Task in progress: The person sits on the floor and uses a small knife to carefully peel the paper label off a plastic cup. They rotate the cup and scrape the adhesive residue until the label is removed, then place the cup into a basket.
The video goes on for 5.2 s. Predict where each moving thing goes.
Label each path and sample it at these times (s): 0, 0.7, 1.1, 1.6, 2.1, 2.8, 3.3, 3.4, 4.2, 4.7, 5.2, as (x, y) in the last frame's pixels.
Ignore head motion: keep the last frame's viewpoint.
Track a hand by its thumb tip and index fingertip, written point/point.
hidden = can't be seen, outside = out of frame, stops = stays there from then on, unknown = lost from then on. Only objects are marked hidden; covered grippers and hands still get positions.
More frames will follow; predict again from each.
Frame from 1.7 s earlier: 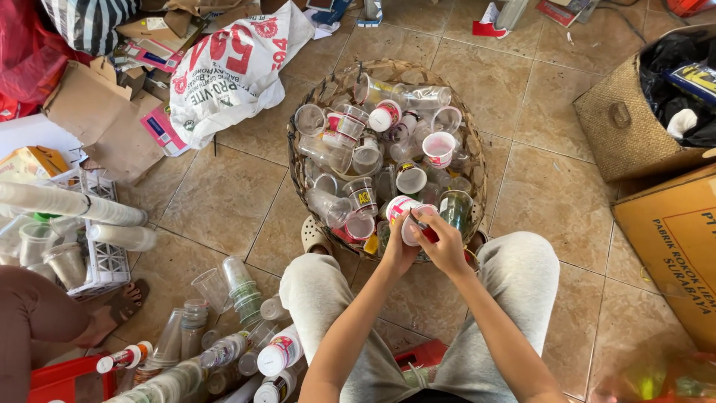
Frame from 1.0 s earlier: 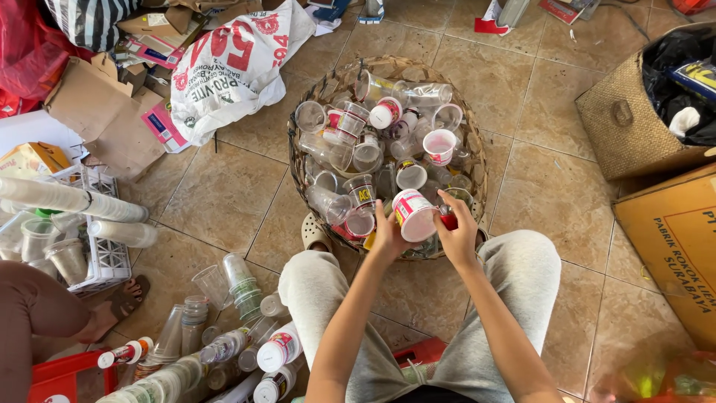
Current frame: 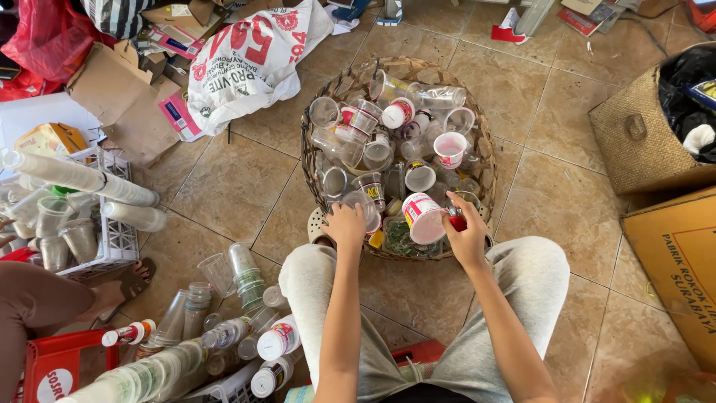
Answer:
white plastic cup with pink and yellow label: (423, 217) (423, 219) (420, 223) (414, 220) (408, 214) (408, 210) (413, 215) stops
small red utility knife: (456, 221) (455, 220) (452, 223) (451, 222) (448, 224) (430, 231) (435, 233) (434, 231) (434, 229) (437, 228) (444, 228)
clear plastic cup: (360, 209) (105, 180) (176, 264) (176, 264) (176, 264) (176, 264) hidden hidden hidden hidden hidden
left hand: (357, 206)/(346, 211) (247, 204)/(246, 188) (312, 187)/(324, 177) (400, 198)/(399, 202) (378, 193)/(399, 201) (393, 195)/(409, 199) (406, 202)/(418, 207) stops
right hand: (442, 211)/(448, 192) (439, 211)/(443, 192) (436, 214)/(438, 195) (437, 212)/(447, 192) (433, 213)/(442, 194) (416, 223)/(409, 208) (415, 222)/(408, 212) (418, 219)/(411, 207) (418, 218)/(415, 209) (421, 216)/(416, 207) (429, 215)/(425, 203)

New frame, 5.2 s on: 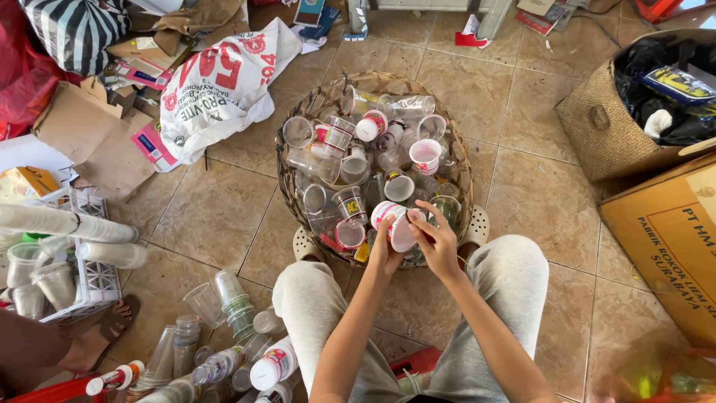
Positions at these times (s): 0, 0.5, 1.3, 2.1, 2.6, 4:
white plastic cup with pink and yellow label: (397, 224) (401, 220) (396, 221) (391, 215) stops
left hand: (390, 212)/(401, 216) (401, 202)/(402, 207) (385, 199)/(401, 209) (375, 195)/(391, 207) (367, 196)/(384, 205) (380, 211)/(377, 202)
right hand: (410, 223)/(406, 211) (416, 215)/(413, 204) (409, 221)/(406, 207) (412, 222)/(418, 204) (416, 222)/(423, 205) (415, 220)/(424, 196)

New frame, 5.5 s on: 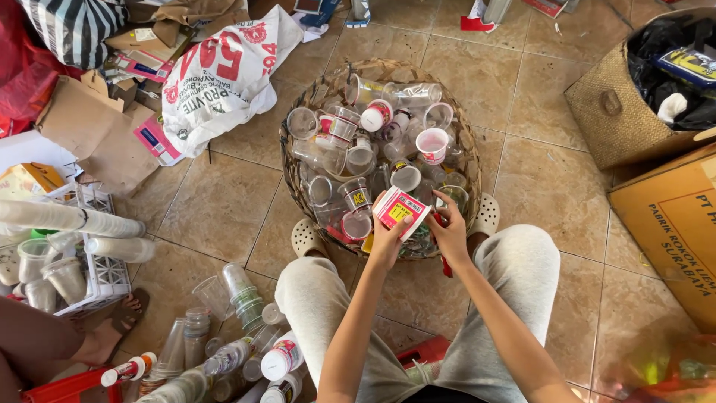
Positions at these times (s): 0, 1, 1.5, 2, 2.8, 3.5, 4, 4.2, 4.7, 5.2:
white plastic cup with pink and yellow label: (401, 213) (391, 214) (391, 216) (375, 214) (374, 213) (385, 221) (382, 218) (385, 220) (406, 239) (372, 221)
small red utility knife: (442, 229) (445, 228) (445, 229) (439, 230) (415, 235) (472, 206) (425, 238) (428, 233) (471, 209) (420, 236)
left hand: (412, 217)/(382, 193) (385, 211)/(383, 206) (376, 210)/(384, 208) (347, 198)/(372, 198) (350, 196)/(368, 197) (364, 209)/(381, 212) (363, 203)/(379, 206) (366, 202)/(384, 206) (387, 216)/(408, 225) (348, 202)/(372, 205)
right hand: (425, 213)/(434, 192) (421, 217)/(436, 194) (421, 221)/(433, 201) (417, 231)/(426, 209) (405, 234)/(398, 224) (466, 191)/(462, 203) (413, 237)/(417, 236) (416, 230)/(418, 232) (461, 197)/(460, 207) (404, 233)/(404, 234)

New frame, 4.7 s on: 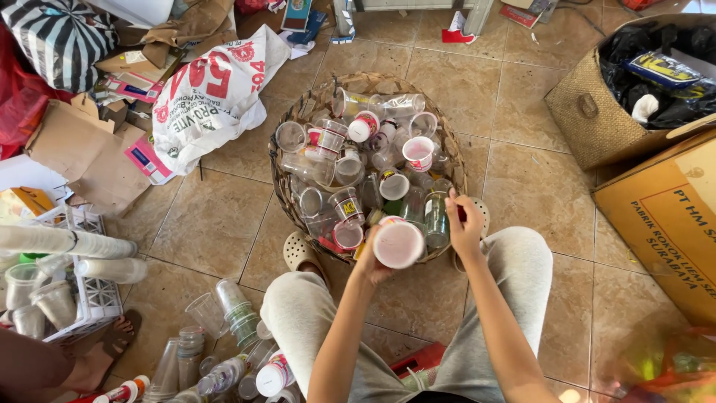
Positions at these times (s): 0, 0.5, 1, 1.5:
white plastic cup with pink and yellow label: (397, 243) (363, 226) (377, 228) (372, 224)
small red utility knife: (459, 210) (411, 239) (429, 209) (423, 232)
left hand: (378, 221)/(399, 229) (338, 208)/(362, 210) (358, 209)/(377, 215) (352, 207)/(369, 212)
right hand: (449, 198)/(448, 209) (395, 236)/(394, 238) (420, 201)/(417, 205) (419, 208)/(416, 202)

